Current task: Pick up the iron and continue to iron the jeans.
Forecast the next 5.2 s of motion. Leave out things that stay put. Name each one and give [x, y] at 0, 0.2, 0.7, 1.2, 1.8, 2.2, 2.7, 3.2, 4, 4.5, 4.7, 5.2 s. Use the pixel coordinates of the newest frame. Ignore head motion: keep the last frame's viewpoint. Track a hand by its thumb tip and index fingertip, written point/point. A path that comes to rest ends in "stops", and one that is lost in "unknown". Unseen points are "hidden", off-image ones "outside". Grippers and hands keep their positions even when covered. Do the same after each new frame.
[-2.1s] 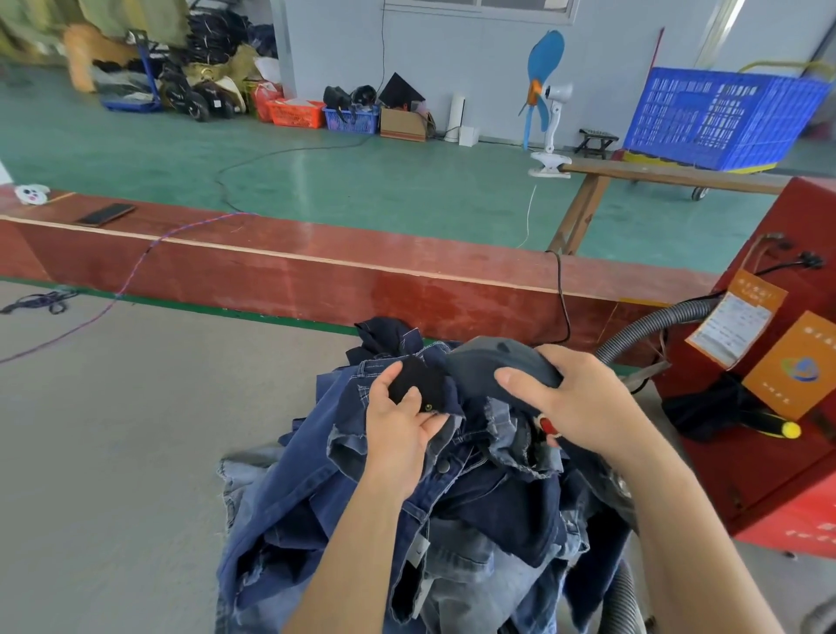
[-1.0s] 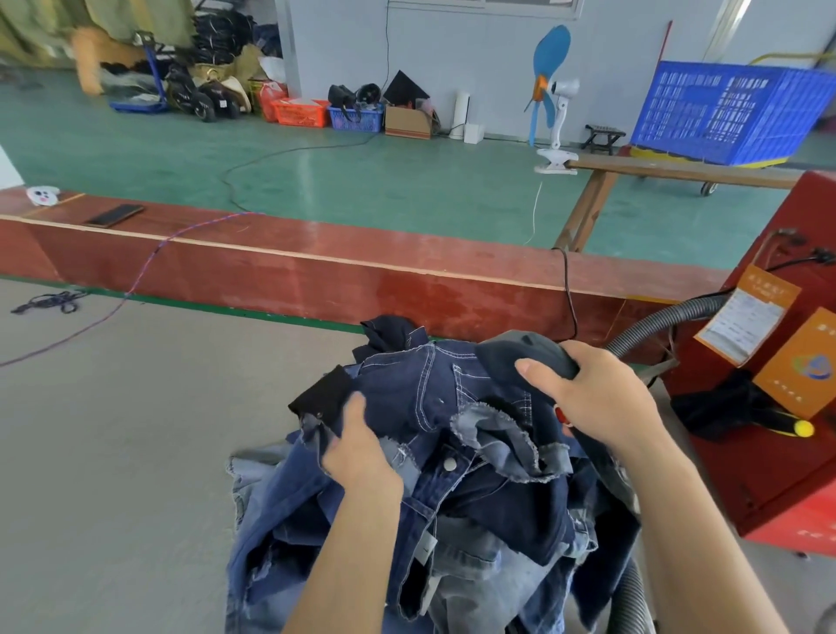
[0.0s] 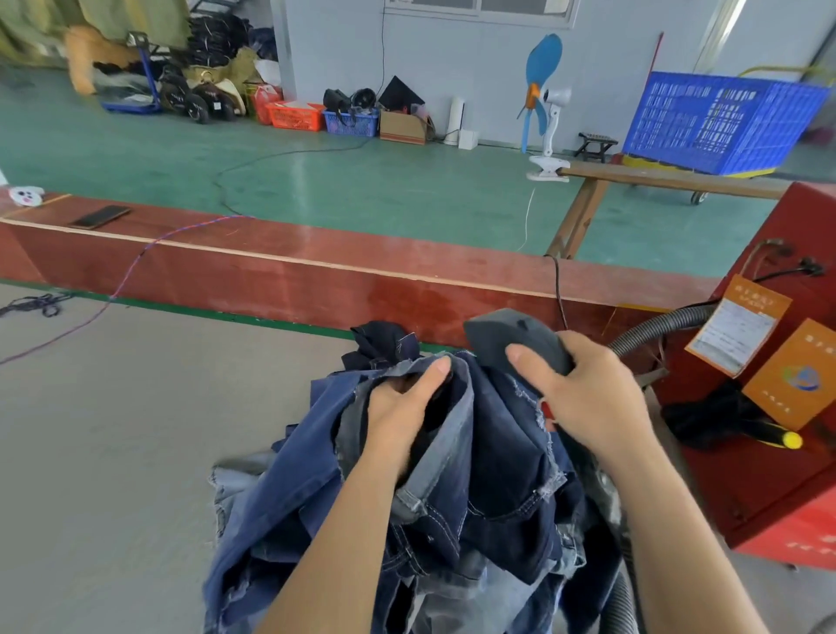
dark grey handheld iron with hose: [525, 348] [526, 353] [589, 322] [514, 375] [590, 324] [535, 379] [599, 349] [564, 350] [591, 354] [623, 354] [632, 351] [610, 355]
dark denim shorts with white stitching: [455, 444] [450, 443] [448, 395] [454, 421] [462, 419] [468, 427] [474, 432] [484, 436] [482, 437] [461, 428] [452, 440] [340, 344]
left hand: [449, 356]/[437, 367] [413, 340]/[416, 357] [458, 394]/[455, 328] [447, 400]/[435, 334] [459, 408]/[483, 360] [472, 402]/[485, 349] [471, 409]/[483, 351] [491, 422]/[516, 362] [491, 437]/[498, 367] [510, 454]/[516, 415] [459, 392]/[460, 400] [486, 319]/[462, 324]
right hand: [513, 346]/[533, 365] [516, 350]/[539, 371] [578, 320]/[596, 349] [507, 374]/[526, 394] [580, 316]/[595, 345] [521, 370]/[548, 394] [597, 334]/[607, 360] [548, 339]/[576, 366] [583, 343]/[602, 370] [607, 342]/[631, 375] [618, 338]/[640, 371] [599, 344]/[626, 377]

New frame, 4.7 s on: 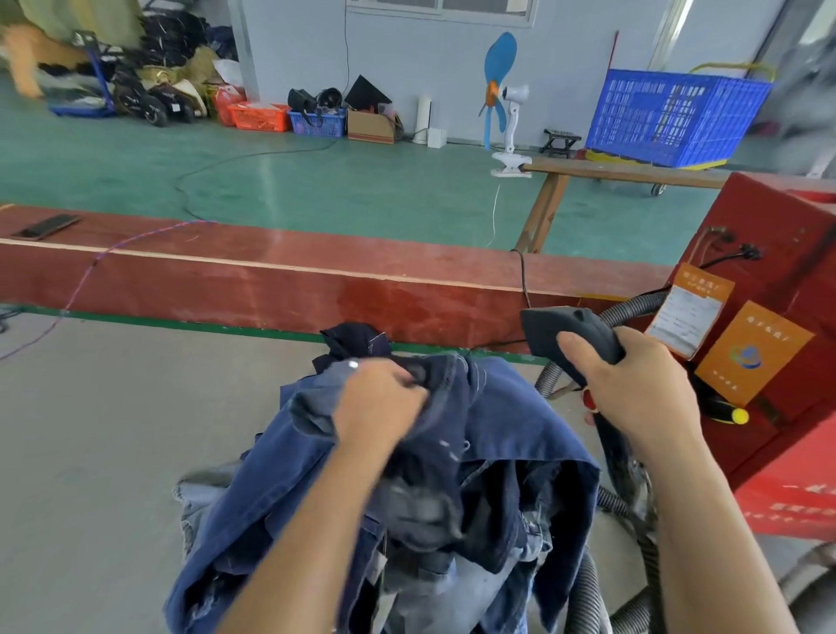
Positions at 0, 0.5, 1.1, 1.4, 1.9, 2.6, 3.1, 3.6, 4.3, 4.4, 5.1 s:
dark grey handheld iron with hose: [577, 340] [558, 345] [510, 382] [482, 426] [481, 394] [482, 420] [510, 380] [530, 369] [526, 386] [522, 396] [501, 452]
dark denim shorts with white stitching: [411, 438] [292, 347] [320, 455] [315, 457] [311, 457] [306, 459] [308, 458] [313, 460] [322, 478] stops
left hand: [418, 390]/[419, 397] [439, 315]/[417, 322] [427, 428]/[413, 407] [445, 475]/[408, 404] [432, 474]/[405, 408] [424, 455]/[411, 408] [408, 455]/[414, 412] [443, 426]/[430, 423] [471, 438]/[459, 408] [473, 440]/[444, 391] [489, 472]/[425, 390]
right hand: [563, 328]/[585, 359] [547, 334]/[573, 365] [499, 373]/[524, 395] [466, 417]/[500, 432] [475, 388]/[501, 402] [467, 417]/[502, 430] [502, 376]/[530, 384] [520, 365]/[546, 386] [515, 382]/[539, 400] [511, 391]/[537, 410] [489, 448]/[523, 455]

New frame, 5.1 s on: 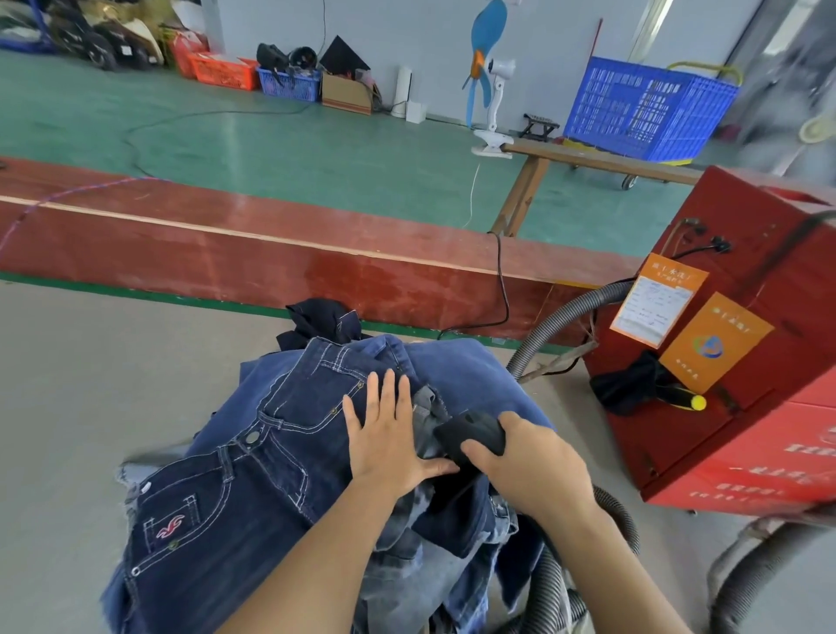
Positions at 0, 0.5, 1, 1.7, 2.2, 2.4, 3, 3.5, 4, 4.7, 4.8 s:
dark grey handheld iron with hose: [475, 437] [479, 428] [497, 398] [487, 426] [483, 428] [491, 435] [477, 437] [486, 420] [493, 394] [493, 399] [489, 428]
left hand: [460, 456]/[397, 371] [462, 459]/[395, 372] [461, 462]/[392, 372] [459, 460]/[386, 371] [458, 461]/[386, 371] [459, 460]/[387, 371] [452, 453]/[386, 372] [451, 458]/[387, 371] [456, 436]/[389, 372] [453, 455]/[389, 372] [452, 456]/[388, 372]
right hand: [463, 433]/[498, 439] [466, 430]/[506, 444] [488, 394]/[515, 412] [476, 434]/[513, 442] [474, 433]/[510, 441] [484, 440]/[521, 446] [468, 442]/[502, 446] [478, 423]/[511, 428] [484, 400]/[514, 406] [484, 407]/[519, 412] [480, 434]/[516, 440]

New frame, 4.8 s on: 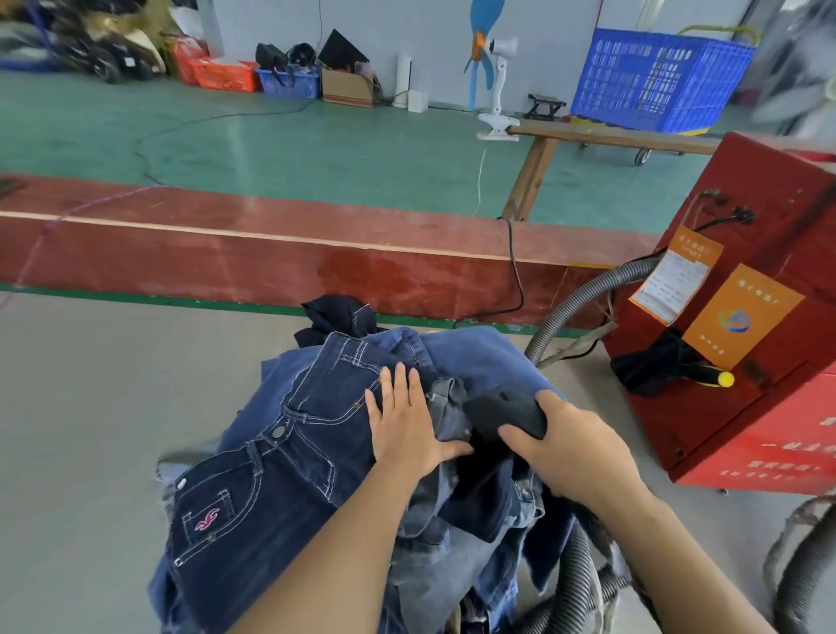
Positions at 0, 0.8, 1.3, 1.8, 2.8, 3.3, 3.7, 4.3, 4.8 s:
dark grey handheld iron with hose: [509, 413] [488, 418] [501, 425] [561, 319] [490, 368] [453, 392] [456, 379] [451, 392] [455, 389]
left hand: [474, 442]/[405, 363] [474, 440]/[404, 363] [472, 441]/[405, 363] [438, 377]/[410, 383] [447, 409]/[394, 358] [450, 414]/[371, 367] [452, 419]/[372, 370] [457, 447]/[376, 371] [458, 444]/[379, 372]
right hand: [501, 419]/[538, 423] [481, 422]/[512, 417] [493, 430]/[526, 430] [545, 326]/[575, 341] [483, 376]/[510, 374] [448, 395]/[471, 389] [450, 386]/[475, 384] [442, 394]/[462, 385] [451, 390]/[474, 386]

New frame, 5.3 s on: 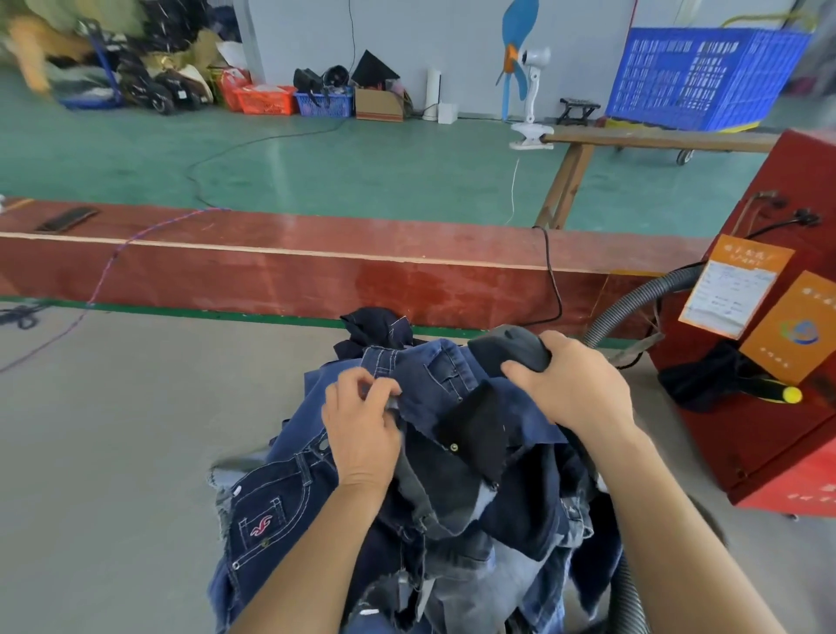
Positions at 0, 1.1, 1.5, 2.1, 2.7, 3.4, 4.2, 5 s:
dark grey handheld iron with hose: [515, 353] [549, 338] [541, 345] [627, 337] [584, 340] [610, 335] [581, 335] [569, 337]
dark denim shorts with white stitching: [359, 464] [367, 472] [381, 476] [482, 398] [448, 425] [380, 446] [391, 445] [367, 477]
left hand: [373, 419]/[394, 391] [475, 419]/[436, 435] [433, 423]/[420, 436] [420, 224]/[413, 231] [421, 346]/[400, 360] [418, 399]/[411, 340] [411, 335]/[403, 331] [437, 461]/[438, 404]
right hand: [507, 358]/[537, 365] [541, 346]/[570, 355] [533, 350]/[559, 360] [605, 346]/[616, 348] [574, 342]/[601, 353] [600, 337]/[629, 349] [573, 337]/[600, 349] [560, 342]/[589, 355]

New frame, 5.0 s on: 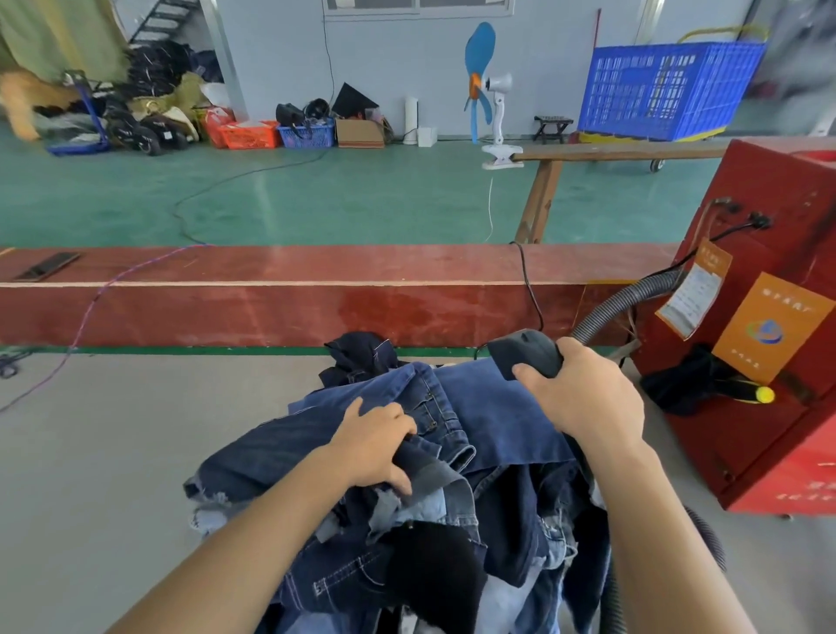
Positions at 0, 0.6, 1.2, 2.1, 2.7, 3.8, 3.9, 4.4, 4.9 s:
dark grey handheld iron with hose: [529, 356] [535, 358] [498, 394] [434, 457] [498, 384] [633, 299] [615, 304] [482, 357] [493, 351]
dark denim shorts with white stitching: [346, 510] [341, 512] [497, 297] [445, 446] [440, 458] [442, 461] [439, 492] [434, 491] [413, 492]
left hand: [413, 488]/[413, 429] [346, 513]/[350, 452] [358, 223]/[406, 169] [376, 508]/[356, 466] [401, 538]/[357, 561] [377, 265]/[390, 297] [399, 379]/[390, 404] [399, 374]/[379, 401] [348, 378]/[340, 368]
right hand: [521, 361]/[550, 372] [526, 361]/[553, 368] [618, 357]/[623, 357] [419, 477]/[457, 466] [480, 396]/[516, 403] [620, 305]/[644, 321] [602, 309]/[627, 327] [472, 366]/[507, 372] [481, 361]/[516, 366]

